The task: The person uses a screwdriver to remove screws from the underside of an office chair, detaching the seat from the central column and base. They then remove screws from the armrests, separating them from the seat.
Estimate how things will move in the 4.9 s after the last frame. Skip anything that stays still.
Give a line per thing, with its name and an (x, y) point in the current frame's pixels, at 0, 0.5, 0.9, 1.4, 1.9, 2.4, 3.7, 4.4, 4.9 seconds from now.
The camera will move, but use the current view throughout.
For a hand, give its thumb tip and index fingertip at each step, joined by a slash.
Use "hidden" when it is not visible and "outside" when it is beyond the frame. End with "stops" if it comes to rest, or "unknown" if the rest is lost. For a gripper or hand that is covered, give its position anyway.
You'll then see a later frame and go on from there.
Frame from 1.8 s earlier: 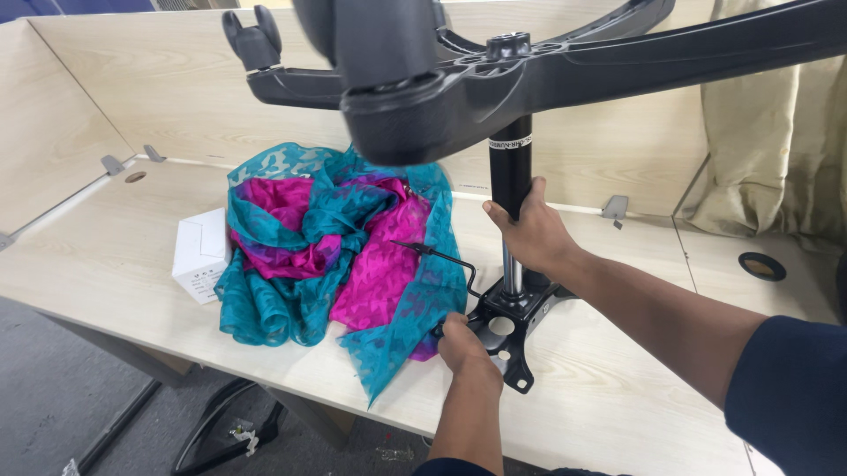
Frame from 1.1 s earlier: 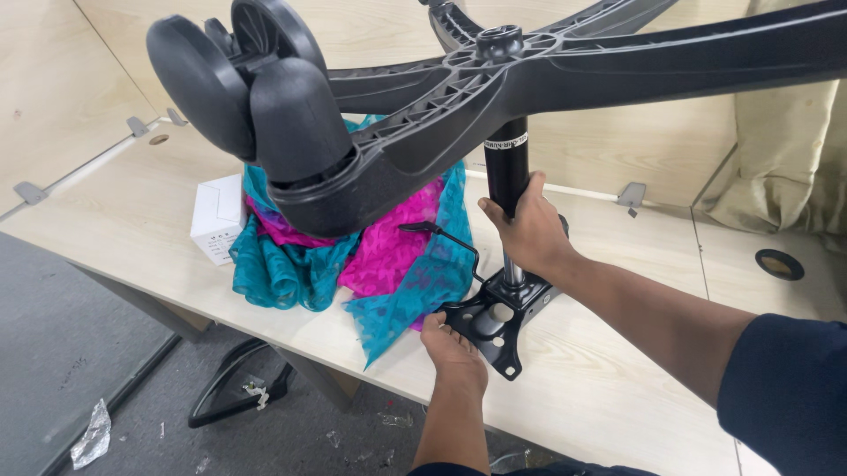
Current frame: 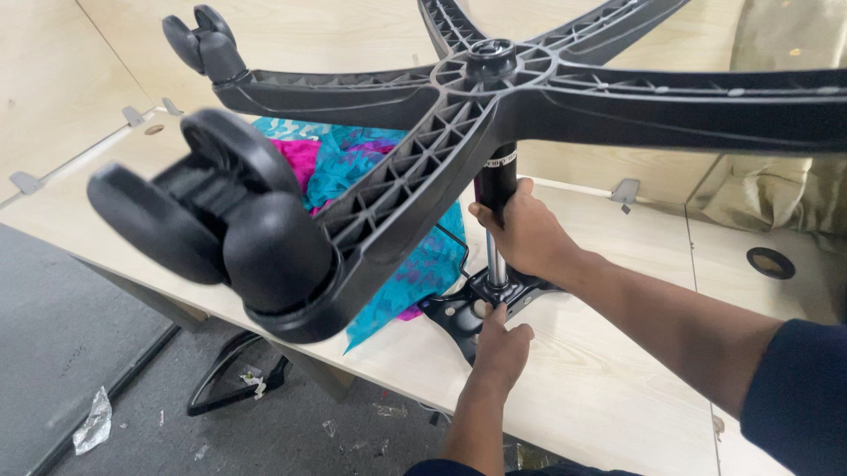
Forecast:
black wheeled chair base with column and mounting plate: (495, 165) (502, 167) outside stops
left hand: (528, 330)/(499, 304) (544, 346)/(509, 320) (540, 339)/(520, 319) (562, 364)/(563, 354) (630, 389)/(646, 387) (753, 441)/(764, 437) outside outside outside
right hand: (475, 208)/(514, 207) (479, 208)/(510, 206) (515, 273)/(513, 242) (573, 356)/(562, 352) (658, 394)/(639, 392) (791, 451)/(757, 442) outside outside outside

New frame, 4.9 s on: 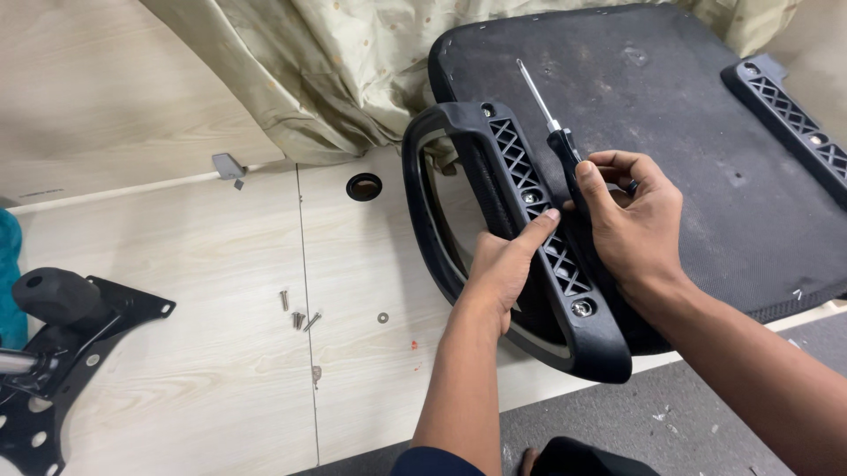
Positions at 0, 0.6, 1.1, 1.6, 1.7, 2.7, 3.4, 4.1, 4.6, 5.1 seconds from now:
black-handled screwdriver: (564, 149) (656, 90) (671, 67) (653, 73) (654, 72) (635, 75) (631, 80) (647, 82) (684, 77) (692, 74)
silver armrest screw: (531, 198) (531, 198) (531, 198) (552, 198) (554, 199) (552, 194) (548, 202) (546, 203) (555, 198) (563, 197)
left hand: (557, 213)/(551, 231) (577, 200)/(512, 224) (574, 196)/(523, 216) (582, 197)/(535, 211) (581, 196)/(530, 212) (569, 194)/(534, 227) (574, 204)/(523, 240) (579, 207)/(513, 245) (576, 199)/(519, 229) (577, 201)/(514, 234)
right hand: (581, 164)/(588, 158) (698, 58)/(735, 2) (674, 33)/outside (631, 65)/outside (624, 69)/outside (619, 65)/outside (632, 33)/outside (646, 38)/outside (671, 37)/outside (685, 18)/outside

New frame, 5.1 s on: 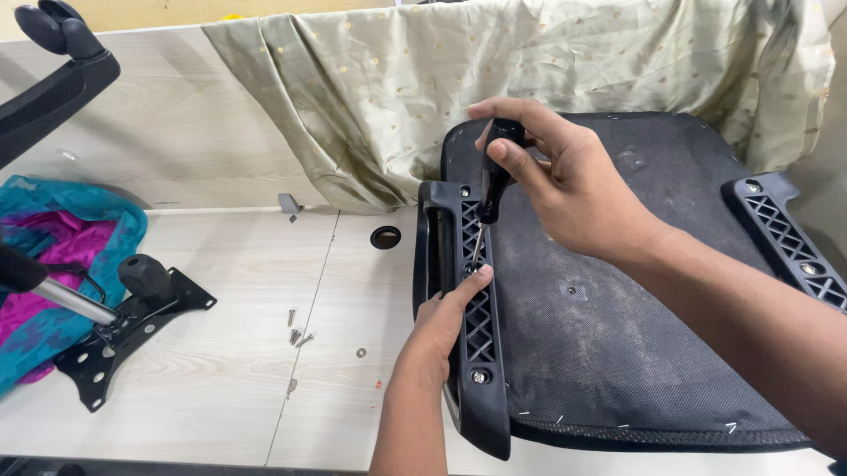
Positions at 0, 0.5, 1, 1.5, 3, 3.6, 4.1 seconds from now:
black-handled screwdriver: (494, 189) (481, 189) (469, 196) (470, 192) (461, 207) (472, 201) (495, 200)
right hand: (491, 150)/(470, 117) (497, 143)/(475, 114) (471, 157)/(463, 126) (463, 153)/(458, 119) (469, 181)/(452, 123) (472, 148)/(473, 132) (491, 147)/(518, 144)

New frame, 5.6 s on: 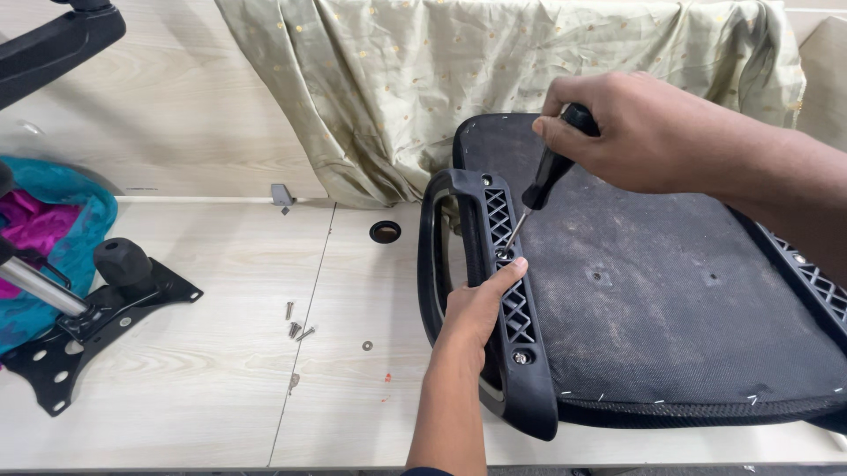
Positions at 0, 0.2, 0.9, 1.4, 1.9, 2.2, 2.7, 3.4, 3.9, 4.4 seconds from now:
black-handled screwdriver: (545, 177) (540, 179) (560, 180) (561, 179) (528, 182) (538, 177) (550, 176) (554, 180) (568, 178) (544, 178)
right hand: (551, 129)/(563, 134) (534, 135)/(539, 125) (577, 118)/(606, 142) (579, 128)/(593, 128) (505, 130)/(513, 112) (542, 124)/(584, 148) (547, 123)/(566, 125) (550, 126)/(558, 123) (577, 125)/(593, 127) (559, 133)/(574, 136)

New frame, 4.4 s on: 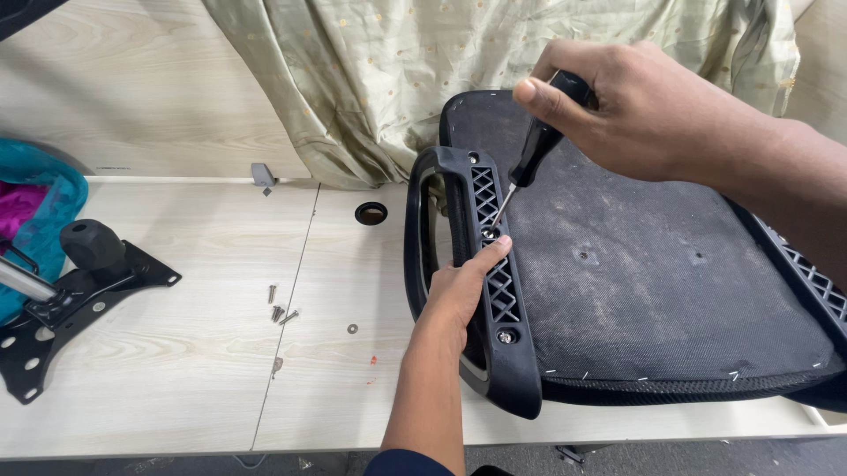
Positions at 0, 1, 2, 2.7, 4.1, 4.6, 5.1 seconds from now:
black-handled screwdriver: (532, 153) (541, 154) (557, 159) (544, 154) stops
right hand: (548, 105)/(564, 109) (537, 95)/(561, 100) (580, 114)/(591, 106) (544, 110)/(562, 94) (550, 102)/(568, 99) (548, 100)/(564, 102) (547, 99)/(570, 108)

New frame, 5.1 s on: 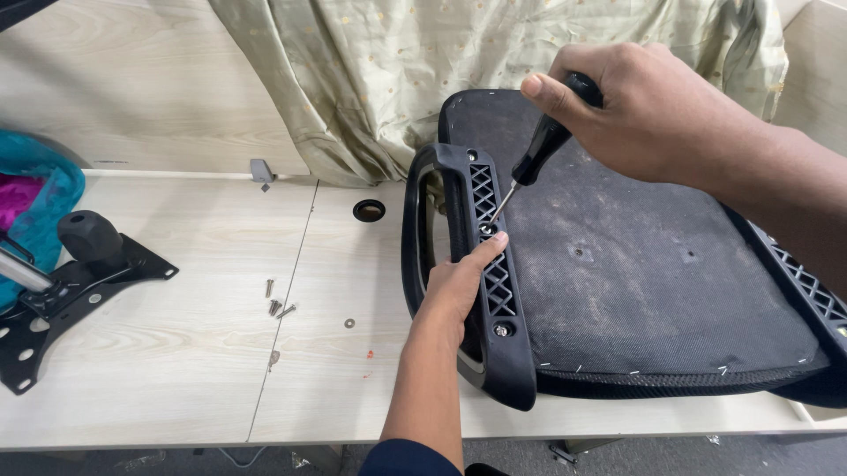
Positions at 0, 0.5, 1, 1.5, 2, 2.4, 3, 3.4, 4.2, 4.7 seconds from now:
right hand: (546, 98)/(568, 107) (549, 106)/(584, 123) (544, 129)/(566, 136) (563, 112)/(585, 122) (565, 99)/(577, 109) (567, 103)/(586, 108) (551, 86)/(551, 66) (560, 97)/(562, 77) (548, 98)/(566, 105) (566, 94)/(569, 92)

